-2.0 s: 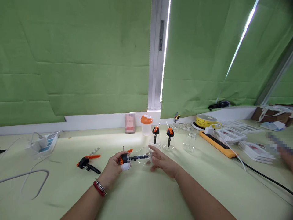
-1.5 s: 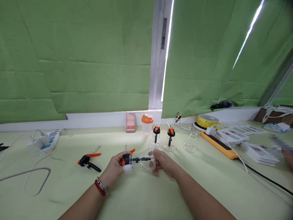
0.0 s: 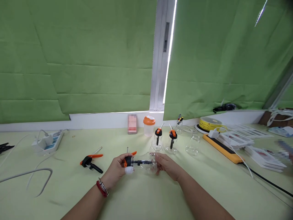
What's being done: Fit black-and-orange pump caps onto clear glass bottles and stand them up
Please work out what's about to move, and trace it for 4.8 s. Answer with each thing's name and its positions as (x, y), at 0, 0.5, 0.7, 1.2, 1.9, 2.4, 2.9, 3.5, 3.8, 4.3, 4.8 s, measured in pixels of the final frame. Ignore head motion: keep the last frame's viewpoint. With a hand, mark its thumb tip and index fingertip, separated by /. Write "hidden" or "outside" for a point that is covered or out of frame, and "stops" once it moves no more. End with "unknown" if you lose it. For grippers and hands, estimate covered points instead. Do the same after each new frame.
right hand: (155, 154)/(149, 154) (155, 158)/(150, 150) (156, 153)/(149, 155) (154, 160)/(150, 150) (154, 164)/(151, 148) (155, 158)/(151, 148) (155, 161)/(150, 150) (154, 165)/(151, 147) (155, 163)/(150, 148) (154, 160)/(150, 149) (154, 159)/(149, 149)

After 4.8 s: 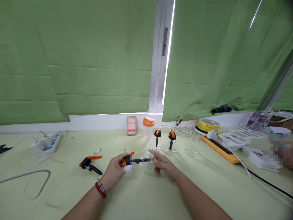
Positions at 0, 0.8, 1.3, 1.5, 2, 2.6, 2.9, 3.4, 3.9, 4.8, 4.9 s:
black-and-orange pump cap: (127, 160) (127, 161) (127, 161) (127, 161) (127, 161) (146, 162) (148, 160) (158, 153) (163, 144) (167, 138) (167, 139)
clear glass bottle: (144, 160) (144, 161) (144, 161) (144, 162) (144, 164) (144, 177) (148, 175) (156, 166) (161, 155) (166, 149) (166, 149)
black-and-orange pump cap: (88, 163) (88, 163) (88, 163) (88, 163) (88, 163) (88, 163) (88, 163) (97, 159) (108, 159) (121, 165) (121, 165)
left hand: (134, 167)/(133, 155) (134, 169)/(134, 156) (133, 168)/(133, 157) (133, 168)/(133, 157) (133, 169)/(133, 157) (138, 178)/(142, 160) (125, 163)/(128, 156) (103, 155)/(98, 152) (110, 157)/(110, 156) (125, 163)/(122, 160) (125, 163)/(123, 159)
right hand: (154, 160)/(149, 150) (154, 161)/(149, 151) (153, 161)/(148, 152) (154, 161)/(148, 152) (152, 169)/(148, 153) (149, 194)/(141, 165) (151, 193)/(146, 167) (157, 181)/(156, 161) (161, 165)/(163, 154) (168, 156)/(170, 148) (168, 155)/(170, 148)

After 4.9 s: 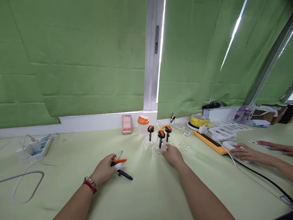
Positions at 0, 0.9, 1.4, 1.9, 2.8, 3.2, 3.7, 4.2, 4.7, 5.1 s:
black-and-orange pump cap: (116, 164) (118, 166) (121, 167) (119, 164) (116, 157) (123, 160) stops
clear glass bottle: (185, 141) (183, 140) (182, 141) (172, 145) (146, 155) (141, 161) stops
left hand: (121, 163)/(118, 159) (123, 169)/(122, 158) (123, 176)/(124, 159) (124, 171)/(124, 160) (123, 160)/(121, 154) (130, 167)/(129, 157) (130, 168)/(129, 158) (129, 167)/(127, 160) (129, 167)/(128, 158) (129, 169)/(129, 158)
right hand: (163, 152)/(165, 145) (177, 146)/(188, 143) (176, 146)/(187, 143) unknown

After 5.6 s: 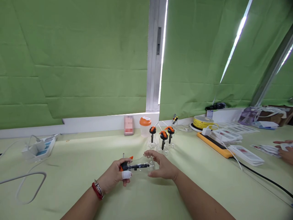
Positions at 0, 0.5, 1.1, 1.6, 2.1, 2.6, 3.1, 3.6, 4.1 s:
right hand: (149, 176)/(145, 154) (150, 155)/(144, 157) (149, 161)/(144, 154) (152, 151)/(145, 158) (150, 159)/(145, 153) (152, 156)/(146, 152) (153, 151)/(147, 166) (151, 164)/(147, 149) (150, 154)/(147, 164)

